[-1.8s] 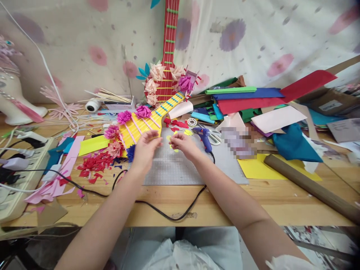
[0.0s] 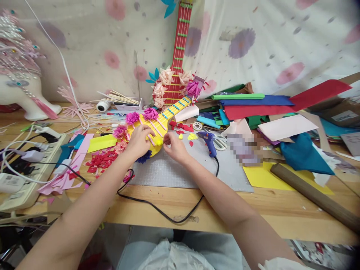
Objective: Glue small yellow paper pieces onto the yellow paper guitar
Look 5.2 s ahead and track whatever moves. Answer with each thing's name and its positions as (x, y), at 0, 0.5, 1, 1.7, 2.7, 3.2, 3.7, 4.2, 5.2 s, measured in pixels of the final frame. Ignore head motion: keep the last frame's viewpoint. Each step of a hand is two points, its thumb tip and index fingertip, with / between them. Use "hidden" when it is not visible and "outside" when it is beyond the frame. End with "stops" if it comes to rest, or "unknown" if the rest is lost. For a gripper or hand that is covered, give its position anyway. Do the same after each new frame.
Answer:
blue hot glue gun: (208, 140) (208, 140) (208, 140) (208, 140) (208, 140) (208, 140) (209, 138) (210, 135) (200, 146)
left hand: (147, 141)/(155, 136) (150, 141)/(157, 142) (157, 135)/(167, 129) (176, 157)/(180, 145) (178, 154)/(178, 142) (180, 149)/(175, 144) (178, 147)/(173, 143) (179, 147)/(173, 143) (177, 147)/(173, 146)
right hand: (165, 145)/(164, 140) (164, 146)/(162, 139) (186, 151)/(184, 146) (185, 152)/(183, 145) (184, 151)/(181, 146) (185, 150)/(186, 144) (207, 144)/(213, 141) (202, 141)/(202, 142) (194, 151)/(194, 148)

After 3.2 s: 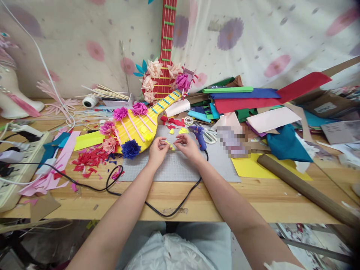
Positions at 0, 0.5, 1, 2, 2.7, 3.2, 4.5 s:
blue hot glue gun: (199, 133) (198, 132) (199, 129) (189, 140) (189, 141) (200, 130) (197, 131)
small yellow paper piece: (170, 145) (168, 143) (168, 142) (168, 142) (167, 143) (167, 141) (164, 135)
left hand: (170, 144)/(166, 140) (168, 142)/(163, 138) (169, 142)/(163, 139) (167, 142)/(163, 141) (168, 142)/(163, 141) (169, 141)/(165, 139) (163, 135)/(163, 135)
right hand: (175, 145)/(176, 139) (197, 139)/(203, 135) (192, 135)/(192, 136) (184, 145)/(184, 143) (184, 147)/(183, 142) (194, 133)/(196, 136) (163, 134)/(165, 135)

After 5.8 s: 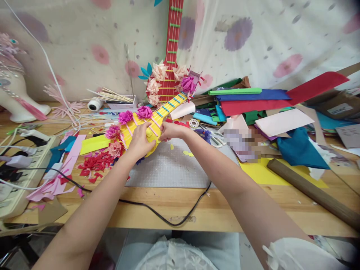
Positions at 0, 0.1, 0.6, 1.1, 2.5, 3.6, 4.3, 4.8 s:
left hand: (154, 140)/(152, 125) (154, 140)/(152, 125) (153, 140)/(152, 126) (152, 139)/(150, 125) (175, 156)/(182, 143) (177, 149)/(172, 142) stops
right hand: (160, 142)/(161, 134) (160, 142)/(161, 134) (158, 138)/(160, 132) (162, 139)/(160, 134) (187, 153)/(183, 148) (180, 148)/(181, 142) stops

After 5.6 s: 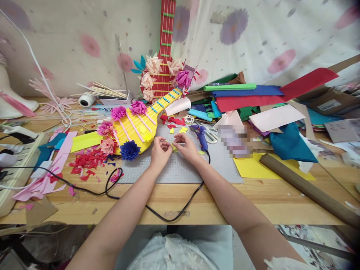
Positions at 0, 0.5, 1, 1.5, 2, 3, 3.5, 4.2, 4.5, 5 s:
blue hot glue gun: (200, 132) (200, 132) (200, 132) (194, 136) (190, 138) (190, 138) (197, 135) (201, 131) stops
small yellow paper piece: (172, 145) (173, 140) (170, 140) (168, 139) (168, 140) (168, 141) (168, 140) (171, 139) (168, 138) (165, 138)
left hand: (172, 146)/(165, 140) (174, 142)/(170, 142) (173, 141)/(168, 142) (170, 140)/(166, 142) (169, 141)/(166, 142) (171, 142)/(167, 143) (171, 141)/(167, 142) (172, 141)/(169, 141) (170, 141)/(167, 141) (159, 140)/(154, 130)
right hand: (174, 143)/(175, 137) (176, 140)/(179, 138) (195, 136)/(201, 138) (188, 141)/(192, 145) (185, 144)/(190, 147) (184, 144)/(188, 146) (191, 139)/(194, 144) (199, 139)/(206, 138) (175, 140)/(177, 141) (164, 137)/(168, 138)

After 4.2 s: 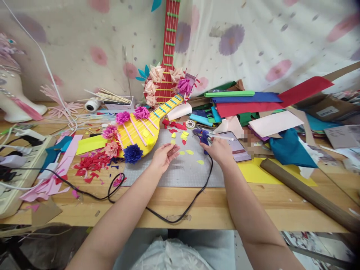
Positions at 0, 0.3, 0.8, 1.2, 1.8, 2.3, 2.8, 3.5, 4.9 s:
small yellow paper piece: (173, 143) (170, 142) (167, 142) (160, 144) (156, 142) (154, 142) (154, 141) (152, 140) hidden
left hand: (174, 145)/(171, 144) (171, 145)/(169, 145) (162, 143)/(157, 134) (154, 144)/(156, 129) (152, 141)/(154, 140) (151, 141)/(153, 140) (151, 141)/(153, 140) (149, 141)/(152, 140) (173, 157)/(179, 152)
right hand: (200, 143)/(207, 142) (176, 144)/(179, 144) (166, 141)/(170, 142) (163, 144)/(163, 139) (159, 143)/(161, 136) (156, 142)/(158, 136) (155, 140)/(158, 136) (155, 144)/(155, 137) (240, 150)/(236, 142)

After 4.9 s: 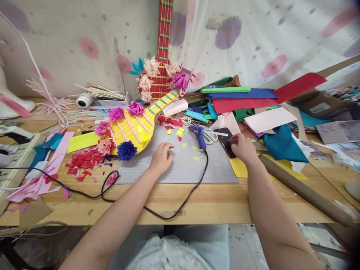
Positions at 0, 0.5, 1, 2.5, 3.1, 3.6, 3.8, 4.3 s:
blue hot glue gun: (199, 133) (199, 133) (199, 133) (198, 133) (197, 133) (184, 142) stops
left hand: (169, 154)/(174, 149) (167, 153)/(172, 148) (166, 153)/(171, 147) (164, 143)/(162, 139) (163, 143)/(159, 140) stops
right hand: (235, 146)/(231, 139) (228, 148)/(225, 145) (203, 149)/(196, 147) (200, 141)/(207, 143) (191, 138)/(191, 142) (180, 148)/(180, 146) stops

